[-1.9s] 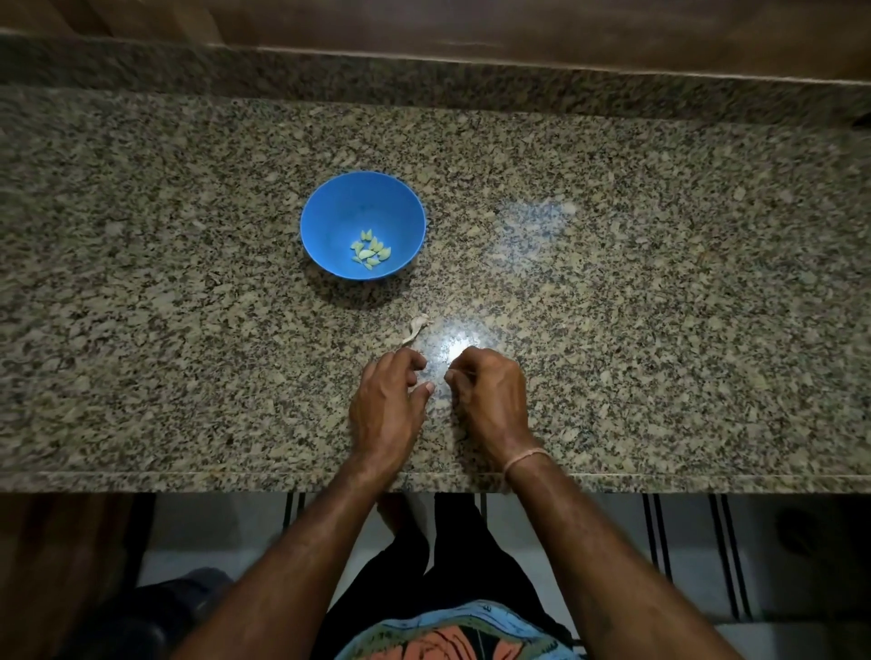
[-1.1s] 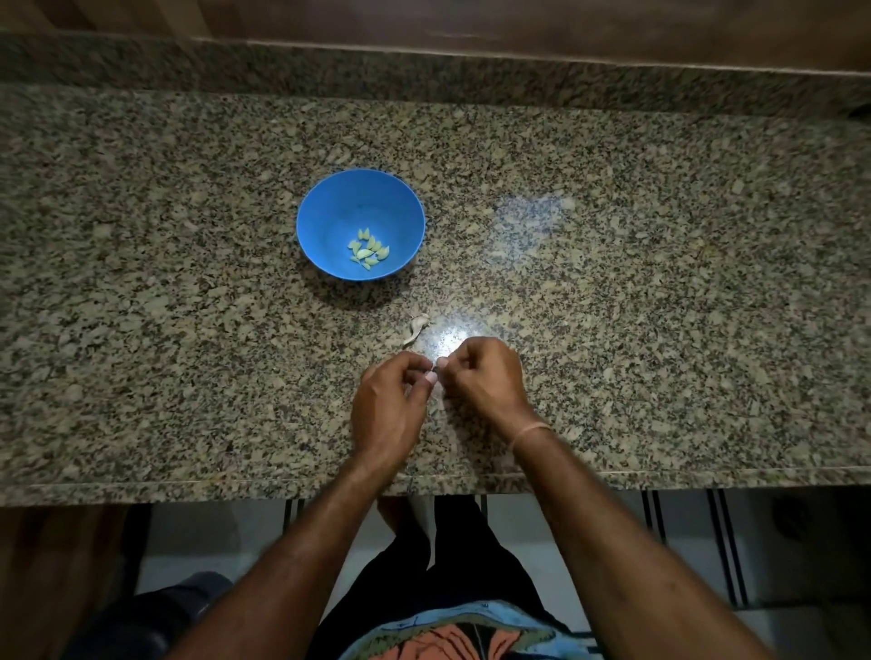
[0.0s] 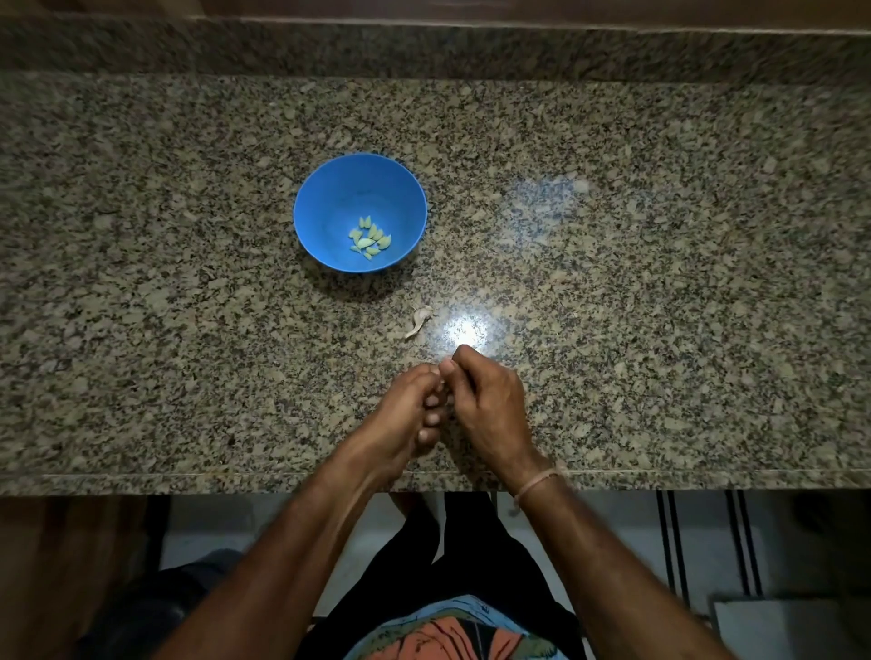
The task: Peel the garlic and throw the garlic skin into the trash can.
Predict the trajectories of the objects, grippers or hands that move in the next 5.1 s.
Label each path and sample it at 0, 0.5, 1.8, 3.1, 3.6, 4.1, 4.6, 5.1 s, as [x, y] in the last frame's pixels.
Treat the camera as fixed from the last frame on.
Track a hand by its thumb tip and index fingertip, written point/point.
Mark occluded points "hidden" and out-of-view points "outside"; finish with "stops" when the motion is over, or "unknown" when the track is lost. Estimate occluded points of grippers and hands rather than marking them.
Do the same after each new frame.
left hand: [440, 370]/[442, 387] [436, 361]/[439, 366] [445, 363]/[442, 362] [439, 368]/[447, 374] [435, 362]/[440, 375] [435, 363]/[436, 380] [439, 357]/[444, 361] [438, 358]/[443, 365]
right hand: [447, 357]/[458, 386] [450, 353]/[444, 375] [452, 370]/[452, 364] [450, 369]/[447, 367] [452, 365]/[448, 359] [458, 359]/[452, 358] [452, 364]/[450, 357] [448, 365]/[446, 353]

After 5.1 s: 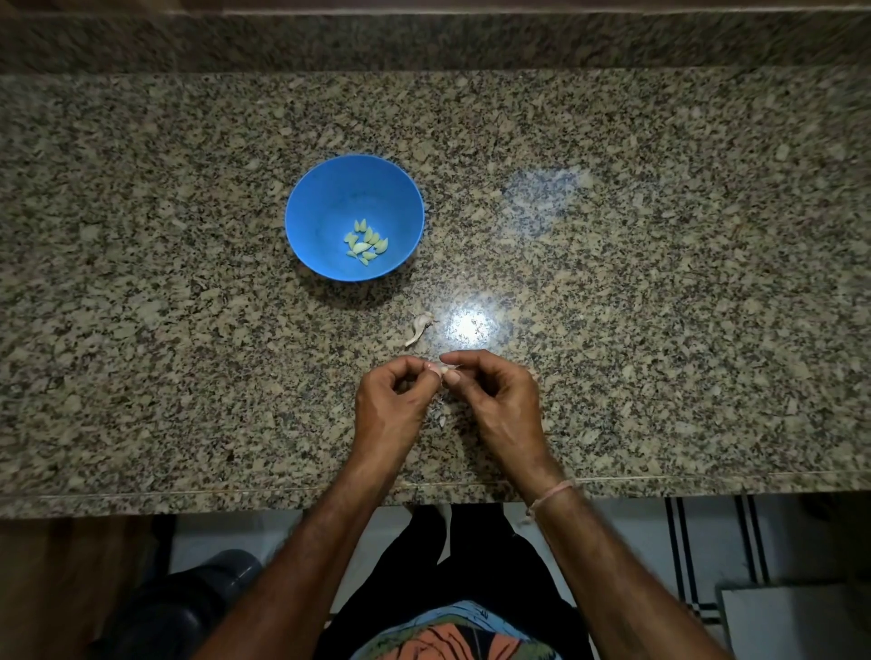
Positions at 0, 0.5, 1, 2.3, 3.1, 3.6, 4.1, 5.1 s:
small garlic clove: [441, 367] [445, 369] [453, 367] [434, 383] [439, 386] [447, 366] [458, 366] [460, 375]
left hand: [439, 368]/[445, 375] [438, 368]/[440, 382] [441, 363]/[444, 366] [430, 385]/[435, 399] [429, 385]/[444, 398] [437, 362]/[435, 363] [447, 358]/[447, 361] [457, 370]/[453, 392]
right hand: [451, 374]/[448, 362] [461, 369]/[461, 362] [459, 369]/[458, 365] [447, 383]/[447, 375] [449, 379]/[450, 383] [455, 365]/[453, 380] [466, 358]/[469, 362] [471, 365]/[468, 369]

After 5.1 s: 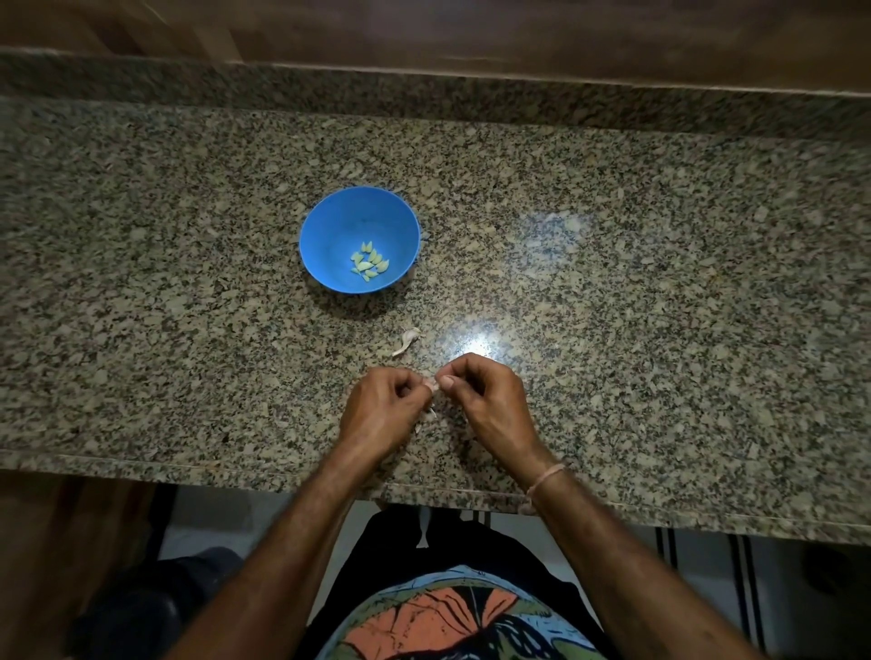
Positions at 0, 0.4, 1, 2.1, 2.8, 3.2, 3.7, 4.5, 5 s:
small garlic clove: [433, 384] [434, 386] [461, 382] hidden hidden hidden [350, 375] stops
garlic skin scraps: [429, 412] [429, 412] [429, 412] hidden [431, 396] [398, 407] [380, 426] [367, 443] [352, 460]
left hand: [432, 380]/[427, 399] [424, 386]/[432, 400] [417, 379]/[417, 376] [397, 415]/[380, 381] [427, 393]/[424, 394] [381, 405]/[385, 412] [372, 422]/[372, 430] [367, 436]/[367, 444] [358, 449]/[353, 462]
right hand: [444, 377]/[442, 380] [446, 384]/[438, 381] [468, 384]/[463, 378] [462, 408]/[468, 377] [487, 409]/[488, 378] [433, 415]/[450, 358] [404, 440]/[416, 380] [400, 399]/[402, 382] [415, 393]/[411, 394]

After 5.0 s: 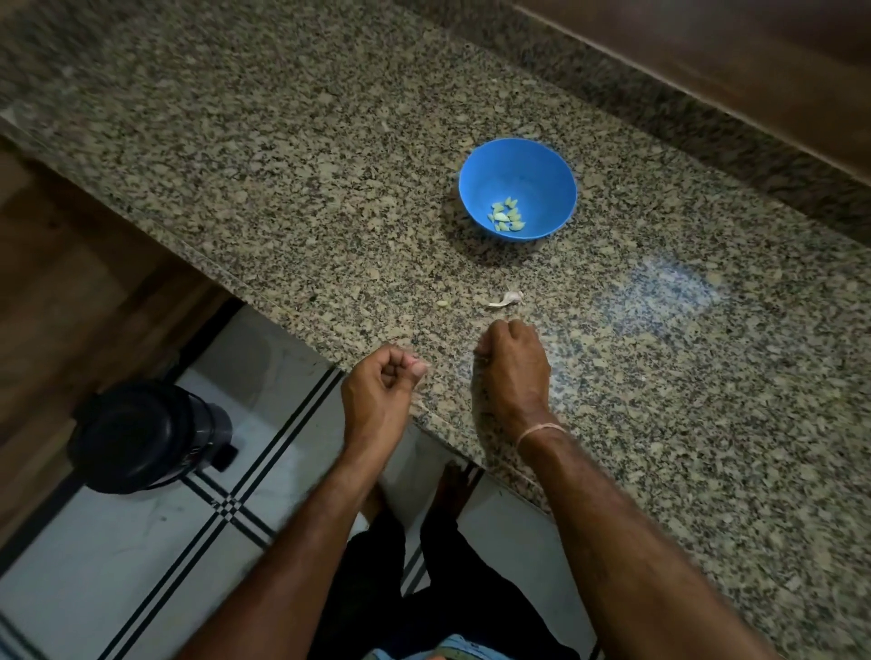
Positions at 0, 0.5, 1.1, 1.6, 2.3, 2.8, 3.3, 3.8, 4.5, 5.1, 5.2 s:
garlic skin scraps: [423, 366] [212, 418] outside [23, 479] hidden hidden hidden hidden hidden hidden hidden
left hand: [423, 365]/[416, 373] [211, 417]/[209, 426] outside [32, 479]/[29, 483] [90, 428]/[109, 423] [22, 434]/[33, 431] [92, 447]/[100, 415] [398, 355]/[400, 330] [437, 301]/[444, 298] [519, 275]/[524, 253] [515, 302]/[527, 280]
right hand: [491, 350]/[487, 347] [256, 390]/[245, 411] outside [75, 444]/[66, 446] [113, 430]/[120, 430] [54, 432]/[60, 429] [103, 440]/[124, 424] [444, 359]/[447, 345] [507, 327]/[560, 302] stops

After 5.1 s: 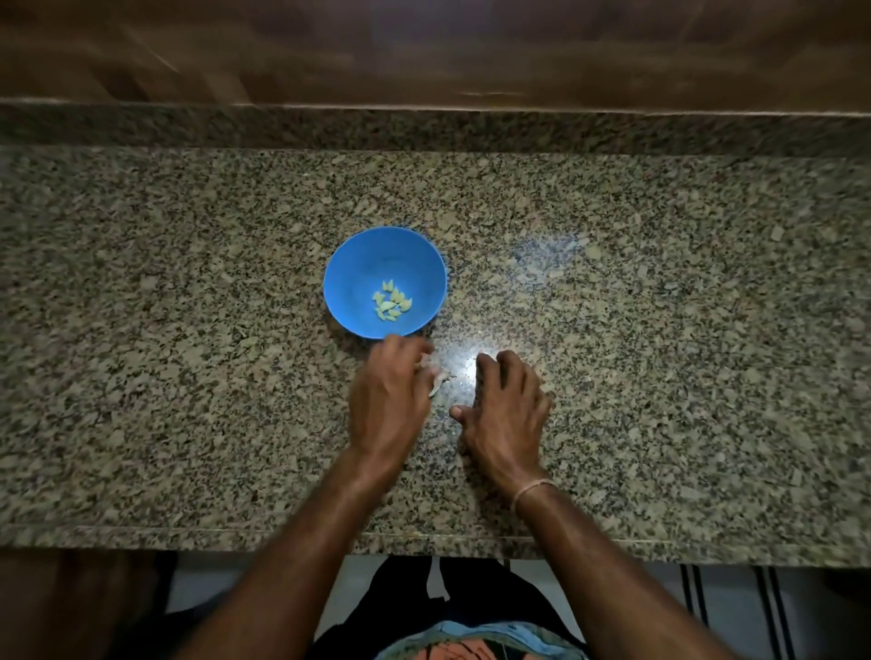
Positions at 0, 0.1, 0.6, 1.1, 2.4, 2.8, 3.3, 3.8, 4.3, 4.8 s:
garlic bulb remnant with stem: [438, 381] [438, 381] [459, 380] [473, 398] [477, 404] [473, 408] [466, 410] [457, 403] [444, 383] [442, 387]
left hand: [433, 365]/[426, 342] [445, 383]/[444, 356] [461, 390]/[459, 367] [466, 394]/[464, 392] [477, 406]/[476, 391] [476, 410]/[476, 400] [463, 414]/[464, 405] [449, 404]/[451, 397] [452, 391]/[438, 367] [447, 439]/[436, 427]
right hand: [452, 409]/[482, 359] [453, 407]/[481, 358] [474, 387]/[473, 371] [476, 400]/[477, 384] [475, 404]/[486, 400] [479, 414]/[484, 412] [474, 414]/[474, 413] [464, 405]/[468, 405] [478, 431]/[482, 430] [486, 423]/[480, 429]

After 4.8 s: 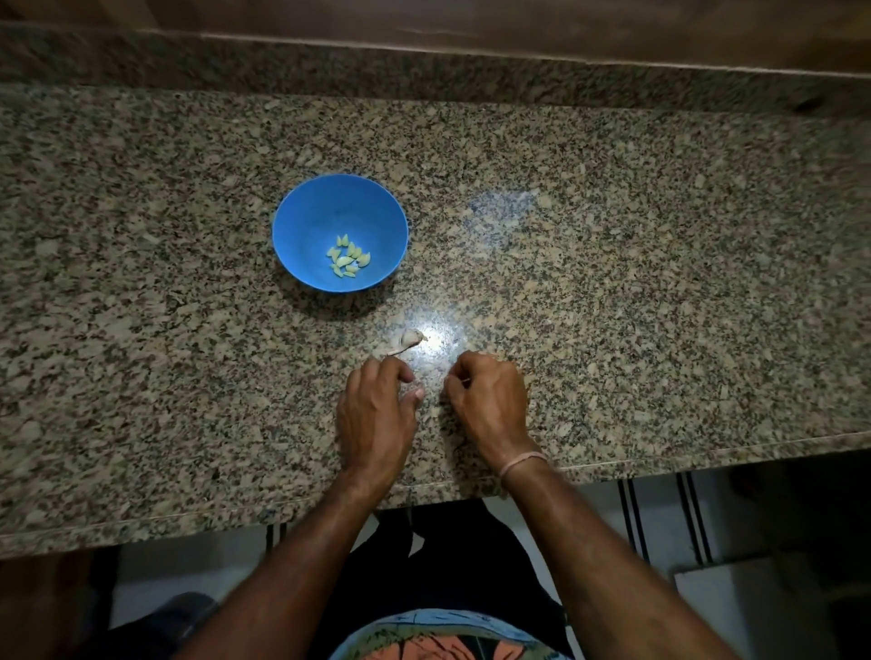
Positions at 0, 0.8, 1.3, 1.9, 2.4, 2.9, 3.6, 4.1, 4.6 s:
thin garlic clove: [455, 380] [422, 372] [432, 377] [439, 377] [444, 374] [447, 376] [446, 383] [438, 369] [440, 374]
left hand: [420, 392]/[408, 379] [417, 365]/[417, 376] [424, 367]/[427, 380] [434, 372]/[433, 384] [431, 360]/[430, 378] [442, 372]/[439, 386] [437, 377]/[443, 392] [430, 360]/[429, 375] [437, 365]/[433, 373]
right hand: [457, 372]/[452, 379] [429, 371]/[432, 379] [434, 377]/[437, 384] [441, 380]/[437, 394] [459, 371]/[453, 351] [453, 379]/[450, 381] [453, 377]/[455, 385] [442, 367]/[444, 385] [442, 367]/[439, 384]

